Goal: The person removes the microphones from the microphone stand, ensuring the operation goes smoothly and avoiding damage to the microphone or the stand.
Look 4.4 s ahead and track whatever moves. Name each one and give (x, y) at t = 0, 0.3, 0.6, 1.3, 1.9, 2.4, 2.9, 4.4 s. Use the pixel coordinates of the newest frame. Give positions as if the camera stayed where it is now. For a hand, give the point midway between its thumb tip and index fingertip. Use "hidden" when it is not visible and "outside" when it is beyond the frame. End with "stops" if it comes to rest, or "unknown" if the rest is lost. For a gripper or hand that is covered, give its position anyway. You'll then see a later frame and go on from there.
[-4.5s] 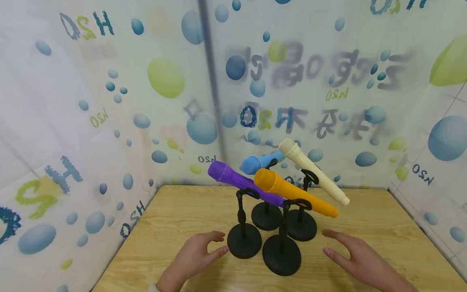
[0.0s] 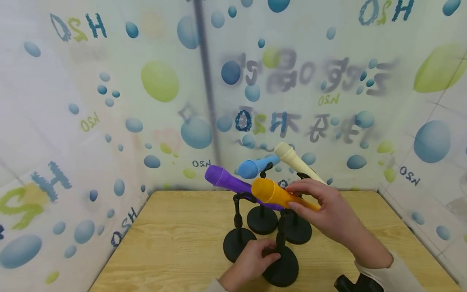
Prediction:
right hand: (283, 199) (281, 200) (279, 202) (278, 205) stops

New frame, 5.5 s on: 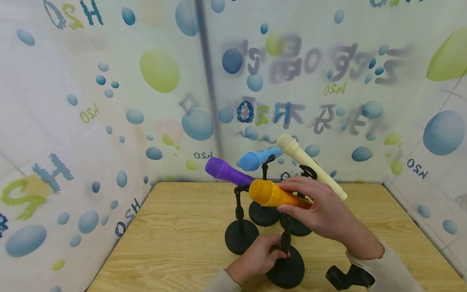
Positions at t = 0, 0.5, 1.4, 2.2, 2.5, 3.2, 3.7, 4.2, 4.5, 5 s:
orange microphone: (293, 200) (292, 201) (289, 200) (285, 199) (284, 198) (278, 197) (274, 195) (270, 195) (269, 195) (265, 196)
right hand: (274, 200) (272, 199) (270, 199) (265, 198) (262, 197) (256, 195) (251, 194) (247, 194) (245, 194) (241, 195)

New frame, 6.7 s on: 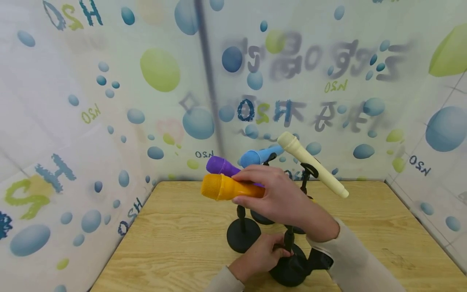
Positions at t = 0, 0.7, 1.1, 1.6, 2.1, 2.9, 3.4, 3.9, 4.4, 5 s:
orange microphone: (257, 192) (255, 192) (251, 192) (244, 192) (249, 189) (281, 188) (304, 189) (325, 198) (337, 222) (339, 237)
right hand: (229, 191) (226, 190) (223, 192) (217, 192) (223, 188) (258, 186) (287, 185) (309, 190) (316, 200) (326, 209)

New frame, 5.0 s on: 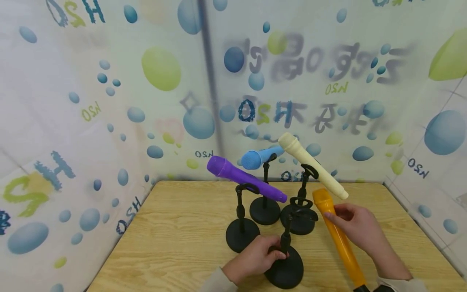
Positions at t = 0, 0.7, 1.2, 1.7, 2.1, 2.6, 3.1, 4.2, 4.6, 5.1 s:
orange microphone: (339, 238) (340, 245) (341, 246) stops
right hand: (325, 210) (331, 220) (332, 224) (332, 228) (333, 228) (338, 218) (324, 215) (289, 232) (285, 234) (282, 235)

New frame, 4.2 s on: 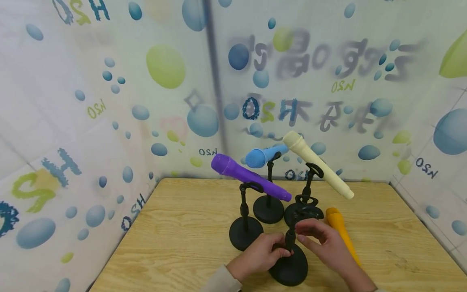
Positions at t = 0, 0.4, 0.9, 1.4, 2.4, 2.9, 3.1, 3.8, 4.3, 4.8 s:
black microphone stand: (290, 238) (290, 238) (290, 238) (290, 238) (290, 238) (290, 238) (289, 238) (289, 240) (282, 245) (266, 253)
left hand: (288, 251) (289, 250) (288, 250) (288, 251) (288, 251) (288, 250) (289, 250) (289, 250) (282, 258) (267, 266)
right hand: (293, 232) (289, 233) (286, 234) (284, 236) (284, 231) (285, 234) (285, 233) (287, 236) (288, 238) (282, 239)

